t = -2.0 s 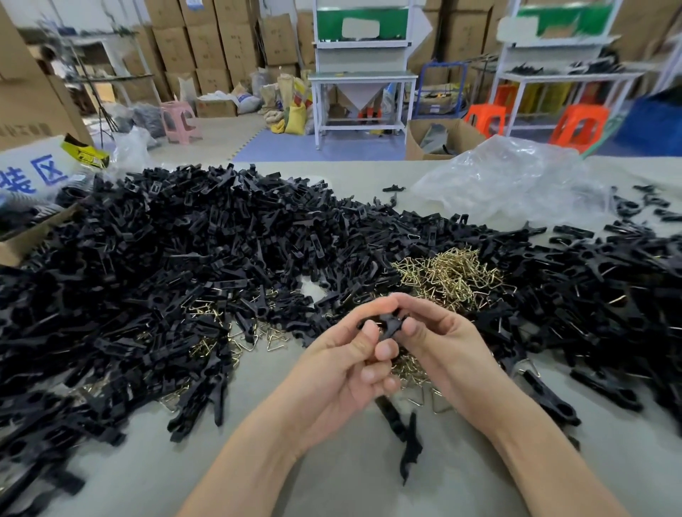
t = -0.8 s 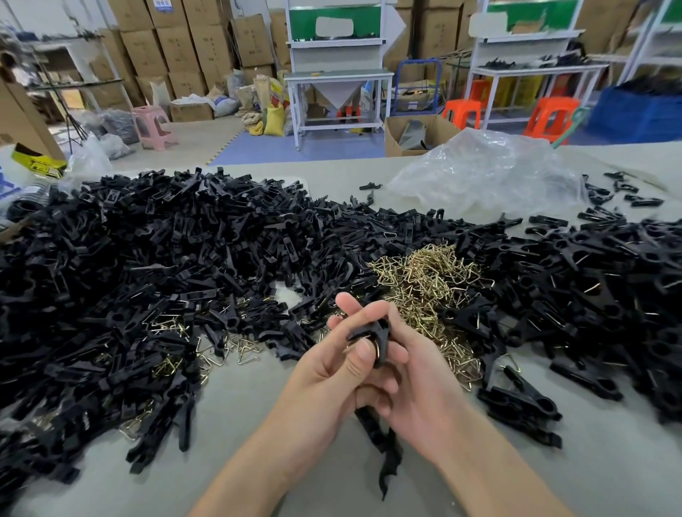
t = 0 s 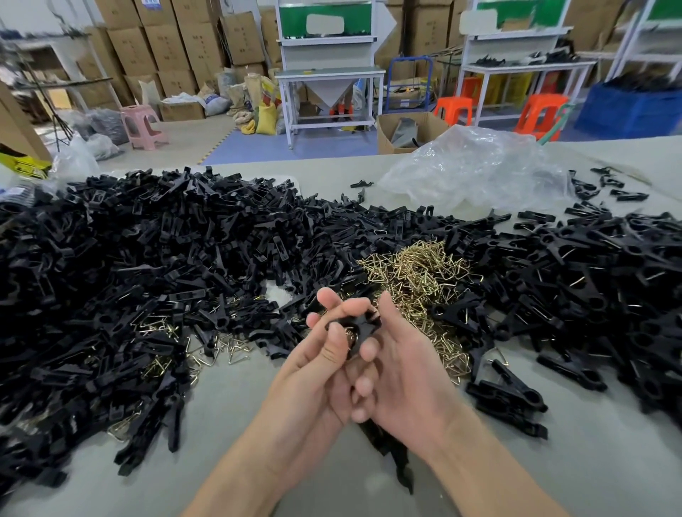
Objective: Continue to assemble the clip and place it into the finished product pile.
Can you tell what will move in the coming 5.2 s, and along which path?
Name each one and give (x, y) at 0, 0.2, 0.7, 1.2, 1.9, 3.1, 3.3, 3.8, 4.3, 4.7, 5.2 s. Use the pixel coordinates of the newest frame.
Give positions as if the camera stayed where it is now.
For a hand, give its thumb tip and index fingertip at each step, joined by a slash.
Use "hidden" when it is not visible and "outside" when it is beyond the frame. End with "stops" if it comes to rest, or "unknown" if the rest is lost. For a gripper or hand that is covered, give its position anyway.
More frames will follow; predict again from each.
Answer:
black plastic clip: (358, 327) (357, 326) (394, 355) (415, 346) (423, 348) (405, 348) (401, 349) (399, 353) (407, 361) (410, 364) (407, 370)
left hand: (353, 332)/(374, 307) (356, 330)/(376, 307) (389, 351)/(398, 318) (421, 362)/(417, 382) (416, 360)/(422, 383) (400, 346)/(405, 364) (386, 340)/(407, 325) (378, 337)/(406, 332) (397, 354)/(429, 345) (404, 360)/(427, 353) (399, 362)/(412, 365)
right hand: (381, 293)/(317, 302) (384, 288)/(323, 292) (428, 285)/(402, 343) (443, 269)/(423, 325) (444, 269)/(434, 327) (433, 266)/(409, 328) (420, 269)/(401, 318) (407, 278)/(407, 325) (397, 290)/(397, 343) (401, 290)/(428, 337) (400, 297)/(423, 339)

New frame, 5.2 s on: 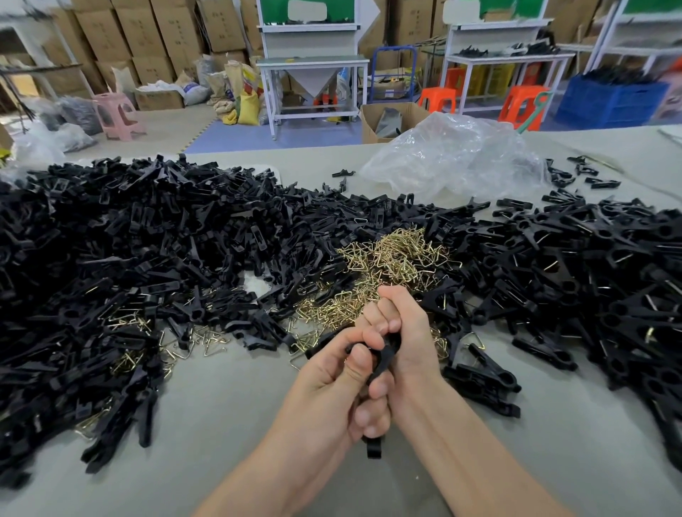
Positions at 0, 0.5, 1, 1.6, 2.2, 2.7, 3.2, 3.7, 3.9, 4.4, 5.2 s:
black plastic clip: (383, 355) (383, 351) (386, 355) (383, 357) (379, 359) (365, 335) (331, 304) (340, 296) (337, 298) hidden hidden
left hand: (373, 347)/(386, 350) (370, 340)/(384, 345) (394, 360)/(412, 337) (383, 352)/(395, 351) (378, 350)/(392, 348) (364, 334)/(385, 312) (321, 321)/(317, 272) (341, 328)/(324, 295) (342, 331)/(322, 296) (279, 312)/(311, 334) (275, 250)/(257, 221)
right hand: (378, 284)/(400, 324) (372, 293)/(392, 326) (373, 284)/(398, 328) (367, 298)/(394, 330) (366, 306)/(391, 332) (376, 279)/(361, 308) (338, 301)/(325, 272) (351, 296)/(345, 266) (351, 296)/(346, 265) (592, 136)/(518, 149) (360, 284)/(344, 262)

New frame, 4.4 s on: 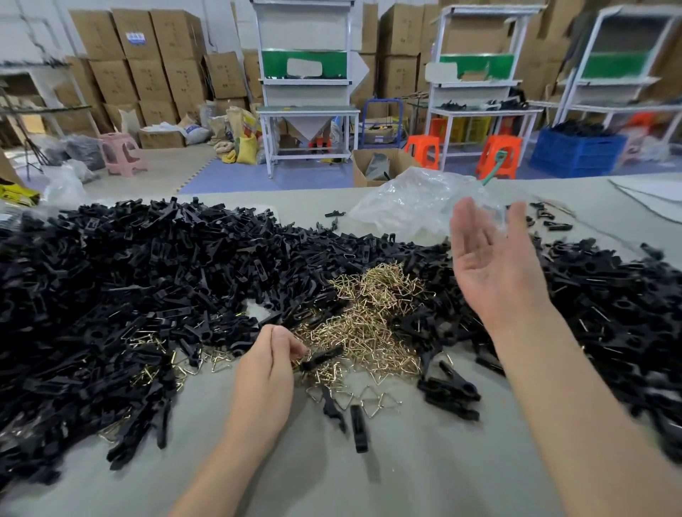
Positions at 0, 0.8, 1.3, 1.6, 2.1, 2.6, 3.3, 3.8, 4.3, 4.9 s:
black plastic clip half: hidden hidden (234, 262) (246, 286) (268, 319) (264, 326) (239, 326) (298, 318) (306, 333) (308, 340)
black plastic clip half: hidden hidden hidden hidden hidden (300, 333) (325, 321) (314, 329) (316, 335) (314, 346)
left hand: (280, 332)/(306, 350) (275, 281)/(260, 256) (243, 259)/(242, 251) (261, 279)/(253, 277) (281, 305)/(287, 292) (281, 312)/(288, 297) (251, 310)/(249, 295) (290, 321)/(296, 313) (303, 328)/(311, 321) (300, 325)/(315, 321)
right hand: (514, 199)/(466, 205) (347, 310)/(334, 291) (349, 312)/(336, 293) (348, 312)/(335, 295) (333, 313)/(323, 293) (304, 342)/(293, 320) (322, 327)/(320, 309) (316, 335)/(313, 314) (314, 337)/(310, 293) (312, 340)/(310, 303)

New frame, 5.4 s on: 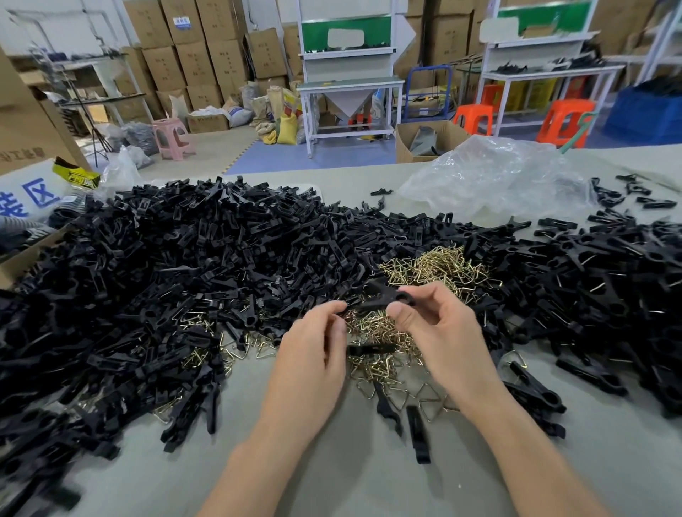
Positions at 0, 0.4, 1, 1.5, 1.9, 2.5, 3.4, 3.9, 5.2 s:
black plastic clip half: (384, 296) (413, 287) (416, 286) (413, 287) (411, 289) (408, 291) (376, 316) (378, 317) (419, 286)
black plastic clip half: (386, 303) (414, 293) (418, 290) (415, 291) (412, 293) (409, 295) (379, 323) (380, 324) (423, 292)
left hand: (342, 321)/(352, 307) (363, 329)/(363, 315) (373, 334)/(380, 328) (352, 312)/(363, 292) (339, 327)/(346, 312) (354, 323)/(356, 326) (344, 311)/(352, 312) (349, 323)/(361, 313) (362, 298)/(366, 302)
right hand: (386, 307)/(395, 294) (411, 287)/(421, 287) (422, 284)/(416, 271) (420, 284)/(413, 271) (416, 289)/(409, 274) (414, 289)/(408, 276) (382, 309)/(367, 301) (387, 308)/(372, 300) (434, 280)/(421, 269)

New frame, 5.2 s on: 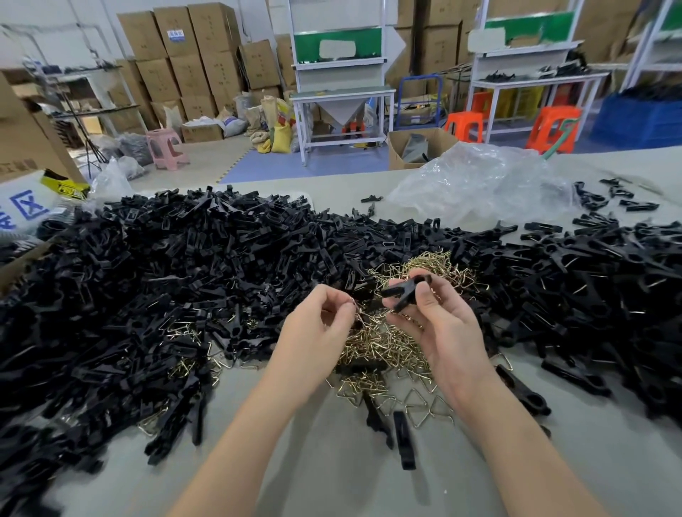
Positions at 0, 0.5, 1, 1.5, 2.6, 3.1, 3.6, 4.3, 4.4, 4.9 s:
black plastic clip half: (405, 291) (372, 303) (361, 303) (363, 310) (356, 327) (361, 321) hidden hidden hidden hidden
black plastic clip half: (408, 297) (372, 311) (363, 311) (365, 317) (360, 333) (363, 327) hidden hidden hidden hidden
left hand: (349, 304)/(353, 308) (342, 310)/(350, 325) (345, 309)/(348, 318) (358, 312)/(366, 317) (350, 331)/(365, 314) (354, 321)/(371, 302) (333, 313)/(340, 293) (293, 355)/(305, 349) (290, 340)/(305, 334) (336, 311)/(318, 289)
right hand: (419, 285)/(406, 275) (382, 311)/(369, 287) (372, 310)/(362, 288) (375, 308)/(360, 292) (375, 322)/(354, 312) (376, 316)/(356, 304) (601, 192)/(533, 187) (366, 322)/(352, 311) stops

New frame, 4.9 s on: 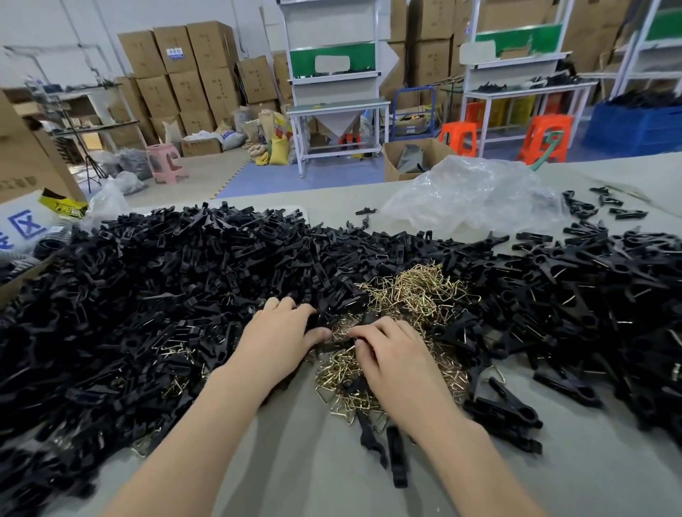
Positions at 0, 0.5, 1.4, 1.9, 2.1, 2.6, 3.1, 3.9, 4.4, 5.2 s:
black plastic clip half: hidden hidden (353, 336) (349, 335) (348, 331) (357, 333) (361, 337) (391, 322) (362, 345) (363, 337)
black plastic clip half: hidden hidden (363, 340) (357, 336) (367, 331) (367, 337) (368, 344) (395, 332) (370, 356) (369, 349)
brass wire spring: hidden hidden hidden hidden hidden hidden hidden hidden (322, 346) (340, 340)
left hand: (329, 326)/(312, 304) (265, 335)/(265, 294) (357, 353)/(355, 332) (350, 346)/(351, 328) (346, 344)/(346, 329) (349, 349)/(356, 336) (349, 355)/(362, 341) (359, 374)/(360, 372) (312, 336)/(326, 340) (330, 345)/(342, 338)
right hand: (360, 336)/(350, 326) (346, 286)/(350, 267) (369, 355)/(355, 316) (356, 361)/(350, 328) (361, 353)/(362, 315) (360, 351)/(363, 314) (364, 355)/(361, 317) (396, 326)/(403, 314) (368, 341)/(375, 332) (370, 341)/(368, 320)

